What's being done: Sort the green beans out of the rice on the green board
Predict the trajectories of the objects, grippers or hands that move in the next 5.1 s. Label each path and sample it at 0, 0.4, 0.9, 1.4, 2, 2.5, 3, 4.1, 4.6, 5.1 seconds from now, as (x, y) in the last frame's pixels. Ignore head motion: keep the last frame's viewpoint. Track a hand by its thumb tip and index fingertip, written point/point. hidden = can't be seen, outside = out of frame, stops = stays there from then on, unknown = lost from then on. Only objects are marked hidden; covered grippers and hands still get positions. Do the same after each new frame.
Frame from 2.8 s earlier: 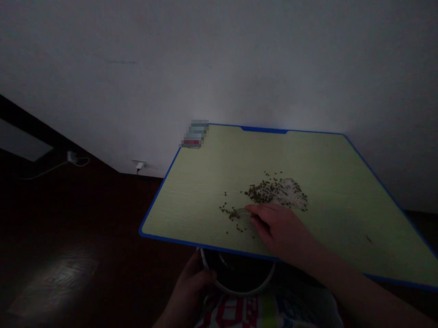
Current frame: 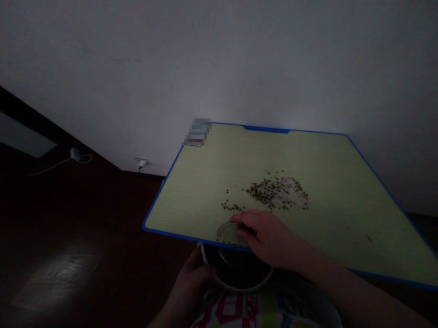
clear plastic protractor: (229, 233) (233, 236) (232, 235) (229, 227) (222, 235) (224, 222) (261, 221) (269, 223) (274, 228) (276, 218)
dark bowl with white rim: (237, 266) (237, 266) (237, 266) (237, 266) (227, 267) (215, 264) (237, 267) (241, 269) stops
right hand: (242, 230)/(228, 222) (246, 232)/(231, 229) (247, 231)/(232, 227) (243, 224)/(231, 217) (236, 251)/(222, 238) (223, 248)/(220, 242) (273, 245)/(259, 233) (288, 239)/(274, 232) (292, 248)/(275, 240) (294, 236)/(280, 229)

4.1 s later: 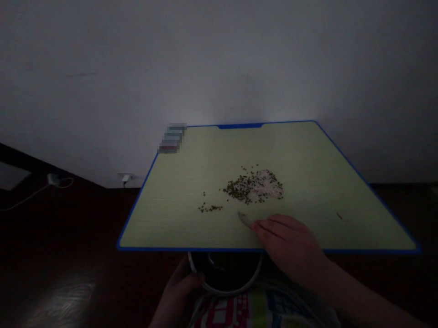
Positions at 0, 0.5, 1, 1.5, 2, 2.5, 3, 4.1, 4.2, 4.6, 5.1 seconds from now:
clear plastic protractor: (246, 220) (251, 223) (254, 213) (260, 210) (255, 212) (231, 232) (228, 224) (237, 211) (233, 214) (231, 210) (235, 204)
right hand: (264, 232)/(252, 227) (268, 241)/(254, 235) (271, 228)/(259, 223) (273, 213)/(264, 203) (267, 214)/(258, 204) (244, 229)/(232, 222) (245, 233)/(233, 227) (251, 231)/(239, 220) (246, 233)/(236, 222) (242, 230)/(231, 220) (248, 221)/(237, 212)

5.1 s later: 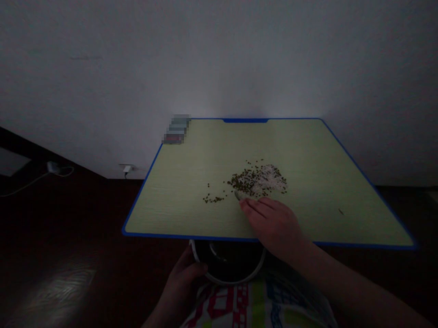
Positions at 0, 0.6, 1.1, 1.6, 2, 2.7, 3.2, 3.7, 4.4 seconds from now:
clear plastic protractor: (239, 196) (227, 198) (240, 200) (236, 195) (231, 199) (245, 197) (234, 200) (243, 194) (234, 195)
right hand: (251, 213)/(240, 204) (239, 203)/(231, 201) (253, 205)/(243, 195) (248, 197)/(239, 188) (244, 201)/(234, 194) (256, 200)/(247, 194) (247, 204)/(238, 199) (255, 198)/(246, 193) (245, 200)/(237, 194)

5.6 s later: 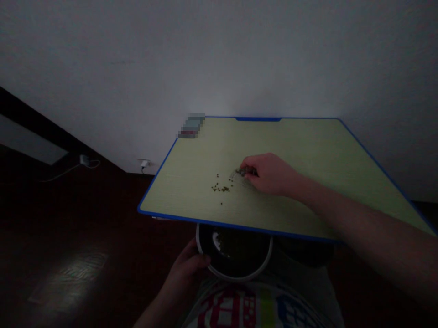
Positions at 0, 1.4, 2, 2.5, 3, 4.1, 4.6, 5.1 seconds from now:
clear plastic protractor: (237, 176) (233, 186) (232, 185) (230, 183) (230, 185) (222, 190) (223, 211) (224, 213)
small cluster of green beans: (221, 189) (223, 193) (223, 193) (222, 193) (222, 194) (222, 198) (224, 221) hidden
right hand: (248, 175)/(242, 172) (244, 183)/(236, 180) (242, 183)/(235, 179) (241, 181)/(233, 178) (241, 183)/(234, 179) (232, 186)/(222, 182) (231, 206)/(222, 204) (235, 211)/(227, 207)

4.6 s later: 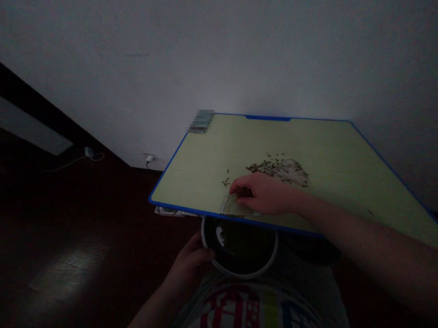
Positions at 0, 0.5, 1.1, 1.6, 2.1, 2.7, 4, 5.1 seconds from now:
clear plastic protractor: (233, 205) (234, 207) (230, 206) (244, 192) (228, 193) (233, 189) (233, 187) (229, 187)
right hand: (242, 201)/(232, 199) (246, 206)/(237, 201) (242, 204)/(233, 200) (258, 197)/(249, 187) (231, 211)/(226, 204) (237, 205)/(230, 199) (239, 202)/(232, 198) (234, 203)/(228, 197)

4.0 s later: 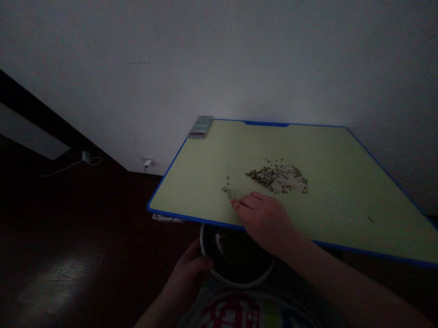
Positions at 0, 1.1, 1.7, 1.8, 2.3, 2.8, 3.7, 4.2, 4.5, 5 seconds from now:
clear plastic protractor: (233, 195) (229, 195) (226, 193) (225, 190) (236, 189) (236, 186) (239, 174) (230, 172) (221, 183) (223, 207)
right hand: (240, 211)/(233, 205) (235, 211)/(229, 205) (231, 207)/(226, 201) (230, 206)/(224, 200) (241, 205)/(234, 198) (240, 201)/(234, 195) (247, 176)/(242, 174) (236, 170)/(232, 166) (227, 179)/(220, 174) (231, 200)/(221, 198)

